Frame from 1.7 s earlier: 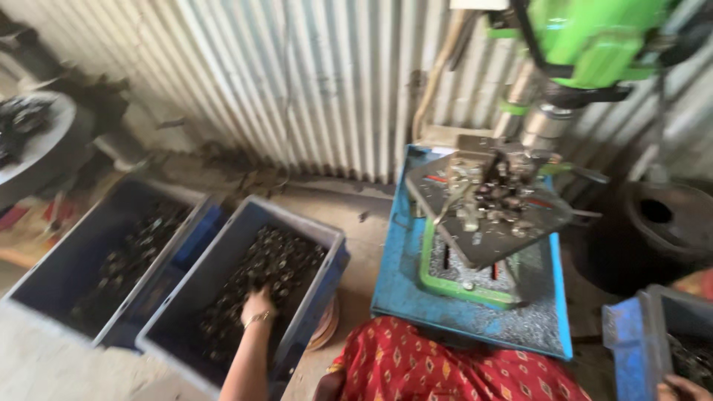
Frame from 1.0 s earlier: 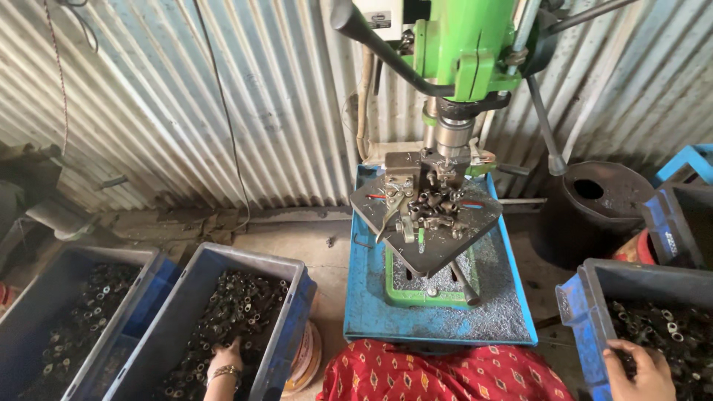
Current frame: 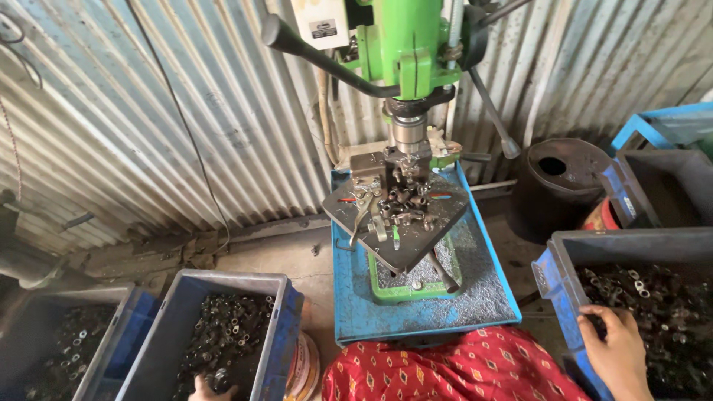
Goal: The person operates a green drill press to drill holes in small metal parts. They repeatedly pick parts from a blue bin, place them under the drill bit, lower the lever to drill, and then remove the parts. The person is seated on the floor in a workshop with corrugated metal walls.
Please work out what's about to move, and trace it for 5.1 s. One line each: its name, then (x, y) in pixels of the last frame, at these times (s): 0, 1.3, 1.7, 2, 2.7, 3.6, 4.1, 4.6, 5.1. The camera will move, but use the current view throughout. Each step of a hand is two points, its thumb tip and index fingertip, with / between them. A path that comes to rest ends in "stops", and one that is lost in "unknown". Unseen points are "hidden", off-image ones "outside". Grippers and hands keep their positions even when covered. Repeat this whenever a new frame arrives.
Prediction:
handful of small dark metal parts: (217, 382) (419, 267) (417, 239) (412, 235) hidden hidden hidden hidden hidden
left hand: (249, 375)/(199, 352) (435, 268)/(404, 246) (432, 241)/(392, 227) (426, 232)/(387, 226) (453, 252)/(408, 229) (412, 307)/(400, 290) (440, 329)/(431, 317) (440, 323)/(430, 316) (445, 325)/(447, 319)
right hand: (582, 321)/(586, 310) (592, 315)/(595, 306) (596, 316)/(597, 307) (597, 317)/(599, 308) (602, 321)/(604, 311) (601, 323)/(604, 312) (596, 321)/(599, 310) (588, 316)/(591, 305) (532, 353)/(542, 327)

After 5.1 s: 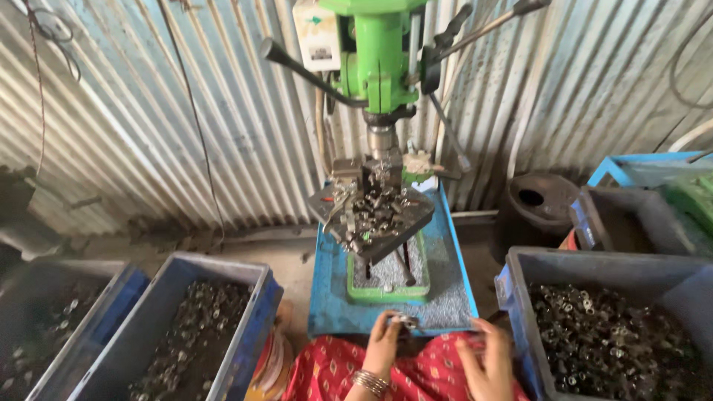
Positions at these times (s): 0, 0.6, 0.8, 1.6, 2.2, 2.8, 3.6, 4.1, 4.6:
small bunch of dark metal parts: (403, 322) (458, 373) (456, 390) (457, 396) (462, 400) (464, 383) (417, 216) (387, 185) hidden
left hand: (397, 316)/(400, 311) (404, 309)/(392, 288) (389, 266)/(352, 241) (397, 249)/(361, 223) (425, 258)/(401, 223) (451, 373)/(453, 350) (399, 212)/(403, 205) (386, 178)/(370, 172) (368, 199)/(356, 183)
right hand: (463, 339)/(475, 318) (439, 374)/(434, 352) (427, 382)/(429, 358) (429, 394)/(428, 365) (431, 391)/(432, 365) (455, 376)/(449, 368) (538, 342)/(554, 326) (534, 334)/(549, 324) (530, 333)/(540, 323)

